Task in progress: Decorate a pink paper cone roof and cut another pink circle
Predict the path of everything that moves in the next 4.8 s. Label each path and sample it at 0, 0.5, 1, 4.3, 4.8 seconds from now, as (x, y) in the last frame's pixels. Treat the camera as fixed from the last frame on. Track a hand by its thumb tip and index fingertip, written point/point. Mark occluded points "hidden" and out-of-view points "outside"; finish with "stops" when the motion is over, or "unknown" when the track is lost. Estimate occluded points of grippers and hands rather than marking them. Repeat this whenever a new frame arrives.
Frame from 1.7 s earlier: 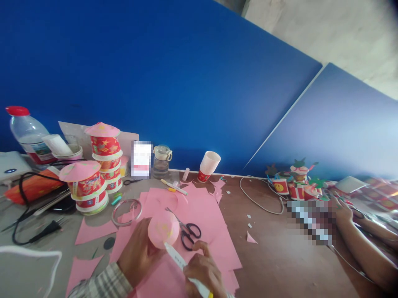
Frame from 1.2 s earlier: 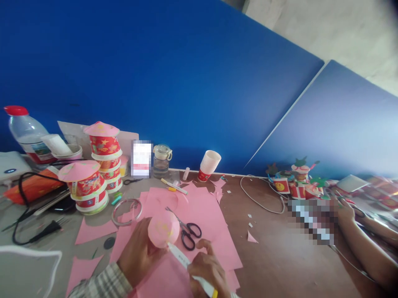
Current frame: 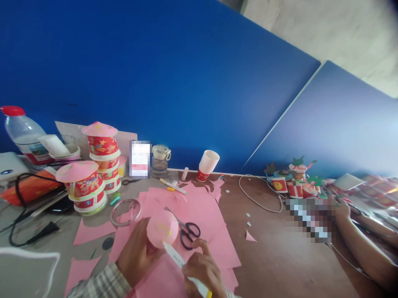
red paper cup with pink cone roof: (162, 230) (162, 230) (161, 230) hidden (67, 155)
white marker with yellow end: (186, 269) (190, 268) (199, 262) (194, 218) (193, 218)
right hand: (186, 281)/(182, 273) (192, 280)/(186, 272) (201, 274)/(194, 260) (178, 241)/(191, 216) unknown

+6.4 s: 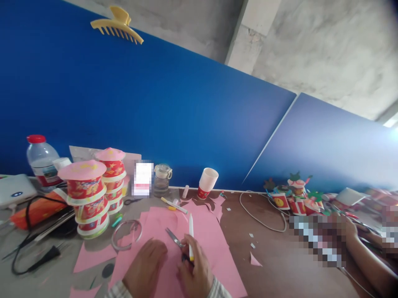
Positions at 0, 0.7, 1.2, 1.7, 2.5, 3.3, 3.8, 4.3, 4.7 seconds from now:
white marker with yellow end: (191, 238) (157, 250) (155, 250) (156, 252) (157, 259) (155, 257) (154, 257) (153, 256) (153, 252)
yellow marker cap: (172, 209) (172, 209) (169, 208) (172, 200) (163, 219) (160, 223) (160, 223) (159, 225) (154, 223)
left hand: (164, 257)/(170, 253) (158, 250)/(160, 245) (159, 244)/(158, 251) (160, 247)/(160, 252) (161, 250)/(162, 254) (160, 247)/(159, 251) (158, 244)/(162, 248) (157, 243)/(162, 247) (154, 241)/(157, 242)
right hand: (179, 260)/(187, 238) (166, 262)/(150, 264) (171, 208)/(170, 207) (169, 199)/(170, 200) (164, 216)/(163, 213) (159, 223)/(159, 217) (161, 222)/(161, 217) (160, 224)/(160, 216) (170, 212)/(168, 210)

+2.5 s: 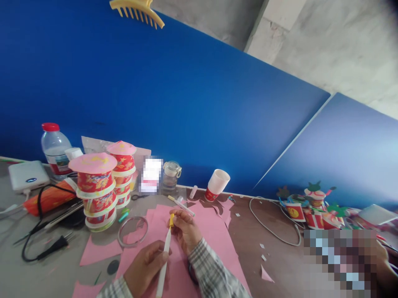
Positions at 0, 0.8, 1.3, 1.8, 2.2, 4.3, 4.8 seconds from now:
white marker with yellow end: (164, 262) (162, 260) (161, 260) (160, 259) (160, 254) stops
yellow marker cap: (172, 220) (168, 224) (168, 224) (167, 225) (161, 222) stops
left hand: (169, 254)/(169, 257) (168, 251)/(166, 253) (166, 246)/(169, 251) (165, 245)/(169, 249) (162, 243)/(164, 243) (164, 244)/(166, 246) unknown
right hand: (173, 217)/(172, 213) (167, 224)/(168, 217) (170, 223)/(169, 217) (168, 225)/(168, 216) (177, 212)/(176, 209) (171, 206)/(171, 200) (168, 207)/(166, 200)

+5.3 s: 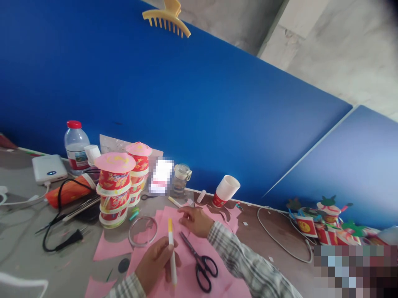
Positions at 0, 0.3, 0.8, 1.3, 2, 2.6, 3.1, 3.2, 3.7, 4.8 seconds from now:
white marker with yellow end: (172, 256) (171, 245) (178, 210) stops
yellow marker cap: (170, 225) (160, 226) (167, 204) stops
black-handled scissors: (198, 258) (198, 258) (198, 258) (198, 258) (198, 258) (201, 265) (208, 264) (209, 264) (214, 251) (220, 244)
left hand: (176, 246)/(176, 247) (173, 244)/(173, 246) (185, 277)/(191, 272) outside/(192, 273) outside outside/(190, 297) unknown
right hand: (180, 220)/(177, 212) (174, 262)/(172, 234) (181, 213)/(182, 208) (194, 232)/(198, 221) (194, 232)/(194, 232) (205, 276)/(204, 260) (213, 278)/(209, 267) (215, 278)/(210, 267) (223, 267)/(216, 252) (229, 259)/(223, 245)

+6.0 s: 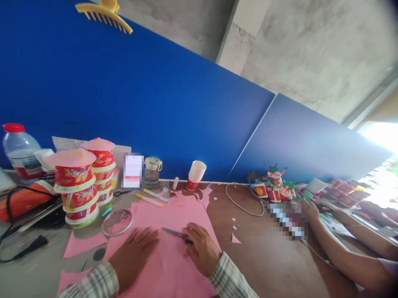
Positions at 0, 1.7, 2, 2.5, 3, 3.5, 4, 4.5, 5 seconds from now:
thin tape roll ring: (117, 222) (146, 221) (147, 227) (148, 228) (146, 236) (145, 258) (139, 275) (139, 277) (136, 292)
left hand: (149, 257)/(164, 241) (141, 237)/(144, 234) (145, 242)/(148, 242) (146, 241)/(148, 242) (145, 247)/(147, 246) (131, 281)/(136, 262) (123, 293)/(128, 266) outside/(133, 251) outside/(133, 255)

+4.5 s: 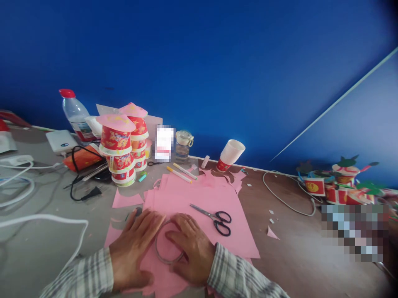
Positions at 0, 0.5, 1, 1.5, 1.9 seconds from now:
thin tape roll ring: (170, 243) (167, 255) (170, 255) (168, 254) (166, 258)
left hand: (152, 276)/(163, 217) (151, 284)/(164, 220) (146, 289)/(164, 222) stops
right hand: (170, 266)/(166, 236) (163, 280)/(160, 248) (161, 284)/(168, 236) (168, 281)/(165, 236) (164, 287)/(164, 240)

